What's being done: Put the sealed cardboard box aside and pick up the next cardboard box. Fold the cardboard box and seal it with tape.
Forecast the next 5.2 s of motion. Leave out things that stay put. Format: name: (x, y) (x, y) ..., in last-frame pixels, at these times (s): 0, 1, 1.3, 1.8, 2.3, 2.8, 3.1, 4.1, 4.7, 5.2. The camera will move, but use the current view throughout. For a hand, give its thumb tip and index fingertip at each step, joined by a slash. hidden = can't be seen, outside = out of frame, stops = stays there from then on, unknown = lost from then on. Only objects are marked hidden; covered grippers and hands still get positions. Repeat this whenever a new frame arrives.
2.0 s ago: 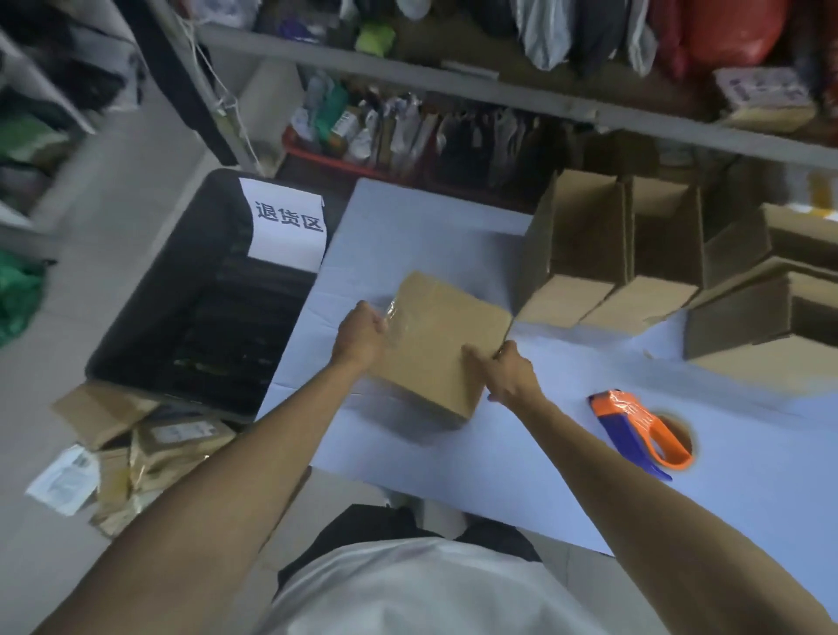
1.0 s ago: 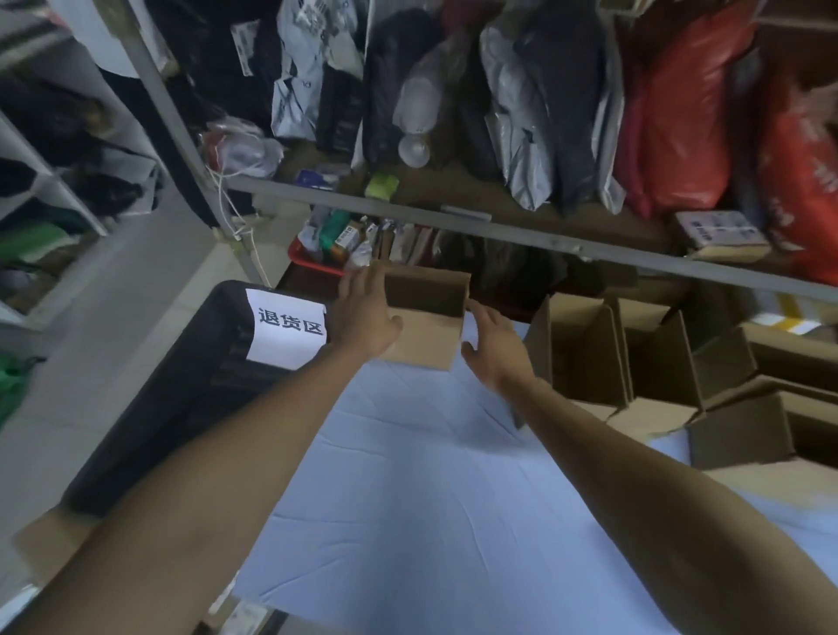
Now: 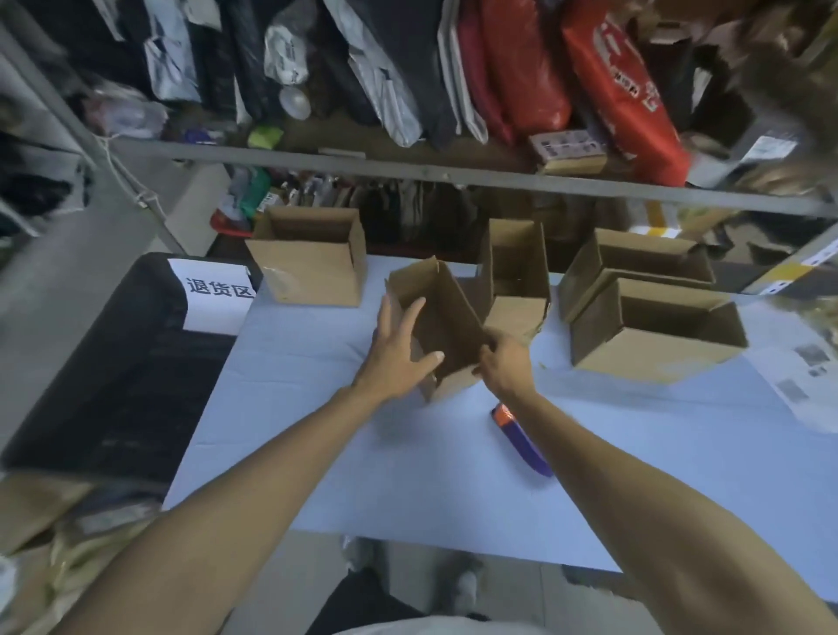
brown cardboard box: (437, 327) (437, 426) (440, 427) (446, 460) (445, 479) (445, 470) (443, 469) (445, 471) (444, 474) (445, 459)
left hand: (442, 353)/(423, 301) (454, 432)/(440, 375) (494, 450)/(478, 384) (462, 406)/(453, 378) (437, 419)/(437, 409) (447, 410)/(443, 406) (449, 408)/(453, 405) (440, 404)/(440, 401) (433, 408)/(450, 405) (468, 443)/(452, 386)
right hand: (487, 346)/(470, 334) (493, 428)/(496, 429) (526, 431)/(530, 447) (497, 416)/(483, 412) (466, 418)/(469, 414) (466, 418)/(476, 416) (466, 416)/(491, 426) (471, 407)/(472, 410) (472, 412)/(457, 411) (477, 412)/(471, 412)

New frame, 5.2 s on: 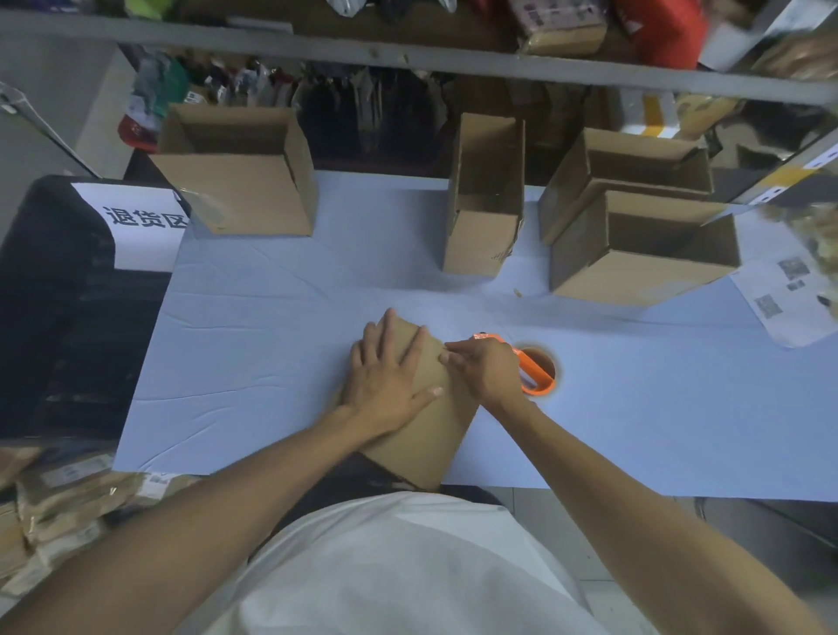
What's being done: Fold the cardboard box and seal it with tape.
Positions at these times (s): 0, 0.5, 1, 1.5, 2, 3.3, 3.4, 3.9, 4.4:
brown cardboard box: (412, 403) (384, 366) (381, 364) (381, 365) (381, 365) (381, 363) (384, 362) (381, 362) (371, 356)
orange and blue tape dispenser: (526, 367) (526, 367) (512, 363) (518, 365) (498, 359) (519, 340) (515, 342) (499, 363) (500, 351)
left hand: (437, 385)/(419, 325) (430, 372)/(439, 328) (445, 371)/(445, 356) (442, 354)/(451, 347) (445, 340)/(456, 348) (411, 331)/(394, 325) (413, 331)/(392, 318) (447, 350)/(438, 342) (452, 338)/(457, 346)
right hand: (446, 352)/(440, 352) (449, 374)/(449, 395) (501, 399)/(507, 348) (499, 381)/(513, 347) (488, 387)/(488, 335) (523, 371)/(514, 330) (522, 370)/(510, 330) (496, 381)/(496, 359) (487, 381)/(493, 332)

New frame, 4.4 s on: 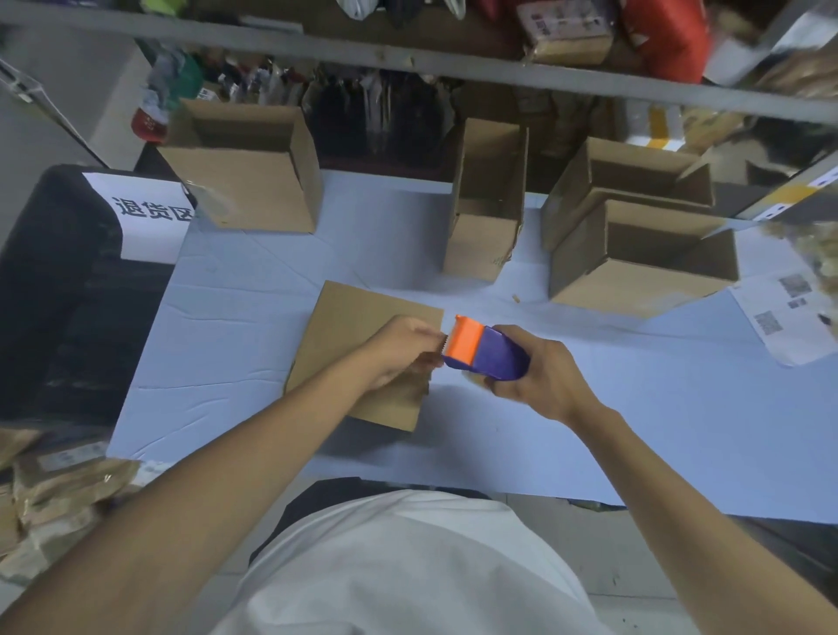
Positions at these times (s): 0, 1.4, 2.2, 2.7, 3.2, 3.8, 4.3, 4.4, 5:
brown cardboard box: (365, 354) (366, 354) (363, 354) (364, 354) (363, 355) (360, 352) (354, 345) (356, 340) (402, 366)
orange and blue tape dispenser: (488, 352) (482, 392) (453, 376) (485, 394) (472, 390) (505, 363) (523, 401) stops
left hand: (446, 339)/(450, 347) (436, 364)/(412, 351) (414, 353)/(411, 354) (402, 366)/(389, 367) (435, 374)/(408, 367) (419, 384)/(430, 370) (418, 377)/(397, 353) (411, 399)/(393, 365) (334, 366)/(358, 355)
right hand: (479, 384)/(487, 335) (474, 404)/(485, 384) (457, 410)/(462, 356) (493, 423)/(494, 380) (480, 412)/(481, 384) (507, 388)/(507, 357) (425, 334)/(395, 321) (420, 332)/(397, 317) (439, 306)/(426, 296)

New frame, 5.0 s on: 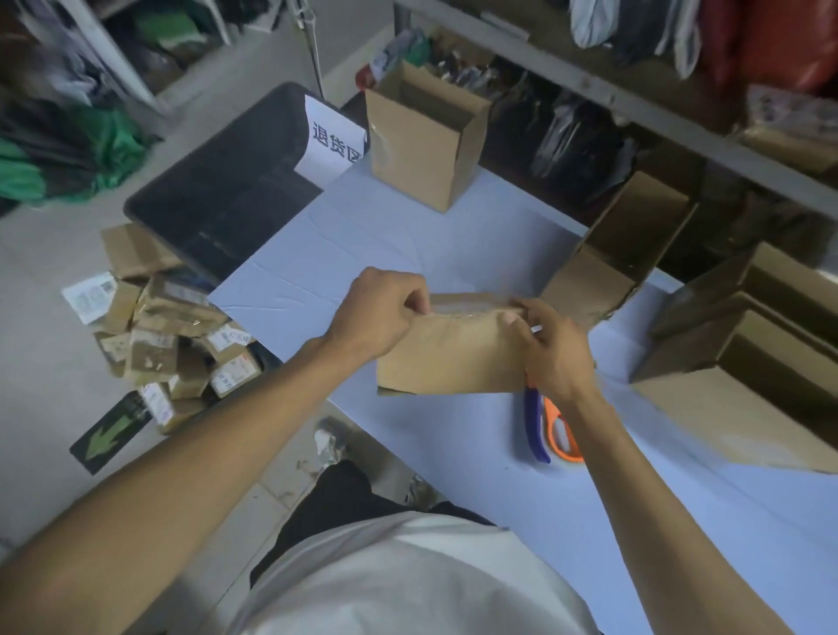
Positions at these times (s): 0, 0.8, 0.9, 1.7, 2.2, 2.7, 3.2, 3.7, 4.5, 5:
brown cardboard box: (453, 346) (450, 378) (446, 380) (447, 380) (446, 380) (448, 382) (447, 378) (441, 352) (437, 387) (440, 403)
left hand: (399, 312)/(422, 313) (426, 330)/(433, 343) (437, 333)/(439, 342) (449, 333)/(440, 335) (439, 326)/(441, 333) (433, 335)/(437, 336) (455, 345)/(436, 320) (452, 300)/(427, 279) (493, 385)/(500, 327) (469, 355)/(476, 347)
right hand: (514, 312)/(508, 300) (461, 334)/(456, 332) (461, 336)/(453, 330) (463, 327)/(455, 330) (455, 325)/(455, 330) (448, 334)/(459, 336) (465, 320)/(458, 326) (497, 362)/(518, 332) (502, 388)/(499, 364) (484, 361)/(490, 367)

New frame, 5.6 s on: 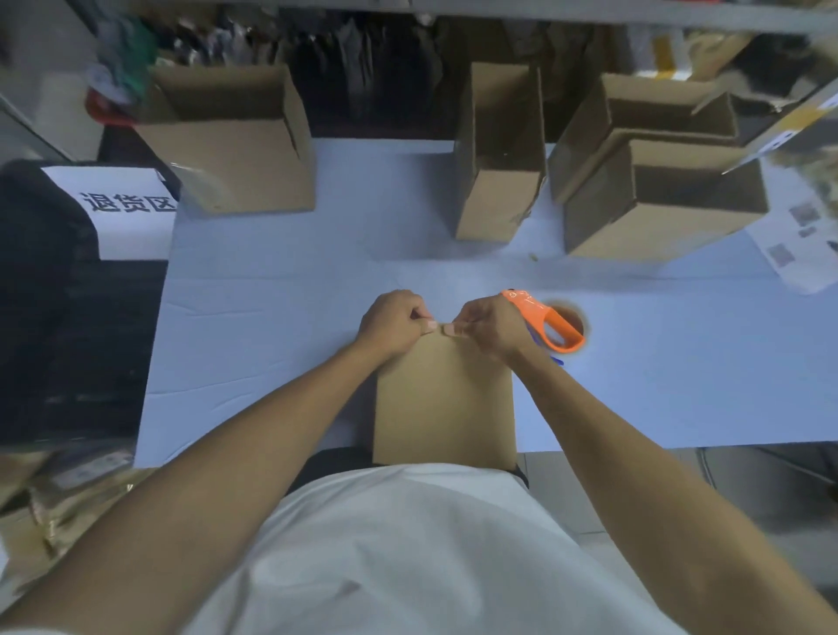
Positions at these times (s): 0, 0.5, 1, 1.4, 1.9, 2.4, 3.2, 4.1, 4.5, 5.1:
brown cardboard box: (444, 395) (444, 395) (444, 399) (443, 385) (413, 340) stops
orange and blue tape dispenser: (547, 325) (547, 325) (547, 325) (547, 325) (536, 319) (531, 321) (538, 305) (528, 320) (531, 304) (509, 314)
left hand: (431, 324)/(427, 327) (432, 324)/(419, 318) (426, 326)/(430, 330) (427, 309)/(427, 306) (471, 355)/(463, 294) (468, 292)/(482, 299) (437, 312)/(445, 313) (471, 324)/(474, 326) (484, 301)/(495, 313) (457, 315)/(459, 320)
right hand: (448, 327)/(461, 335) (440, 325)/(455, 322) (462, 329)/(455, 330) (466, 314)/(460, 317) (533, 342)/(546, 309) (530, 351)/(528, 286) (548, 334)/(534, 294) (527, 335)/(529, 315) (539, 339)/(529, 296) (528, 347)/(512, 307)

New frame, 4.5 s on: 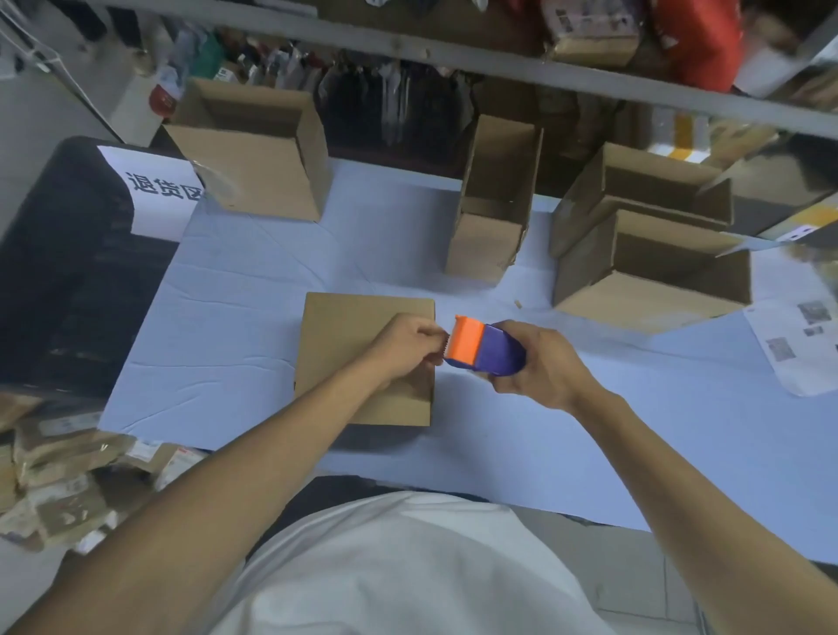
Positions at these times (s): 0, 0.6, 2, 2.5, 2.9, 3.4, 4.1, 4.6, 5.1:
orange and blue tape dispenser: (486, 348) (462, 355) (482, 362) (482, 361) (466, 355) (468, 354) (508, 374) (486, 372) (486, 380)
left hand: (442, 337)/(448, 350) (414, 345)/(413, 350) (433, 352)/(434, 357) (429, 347)/(427, 360) (423, 346)/(433, 347) (427, 353)/(434, 348) (378, 365)/(382, 376) (388, 361)/(379, 360) (399, 383)/(422, 386)
right hand: (487, 384)/(486, 341) (473, 390)/(466, 348) (484, 399)/(480, 353) (492, 393)/(488, 356) (469, 390)/(465, 343) (472, 388)/(466, 342) (512, 405)/(509, 366) (499, 398)/(495, 368) (487, 396)/(497, 378)

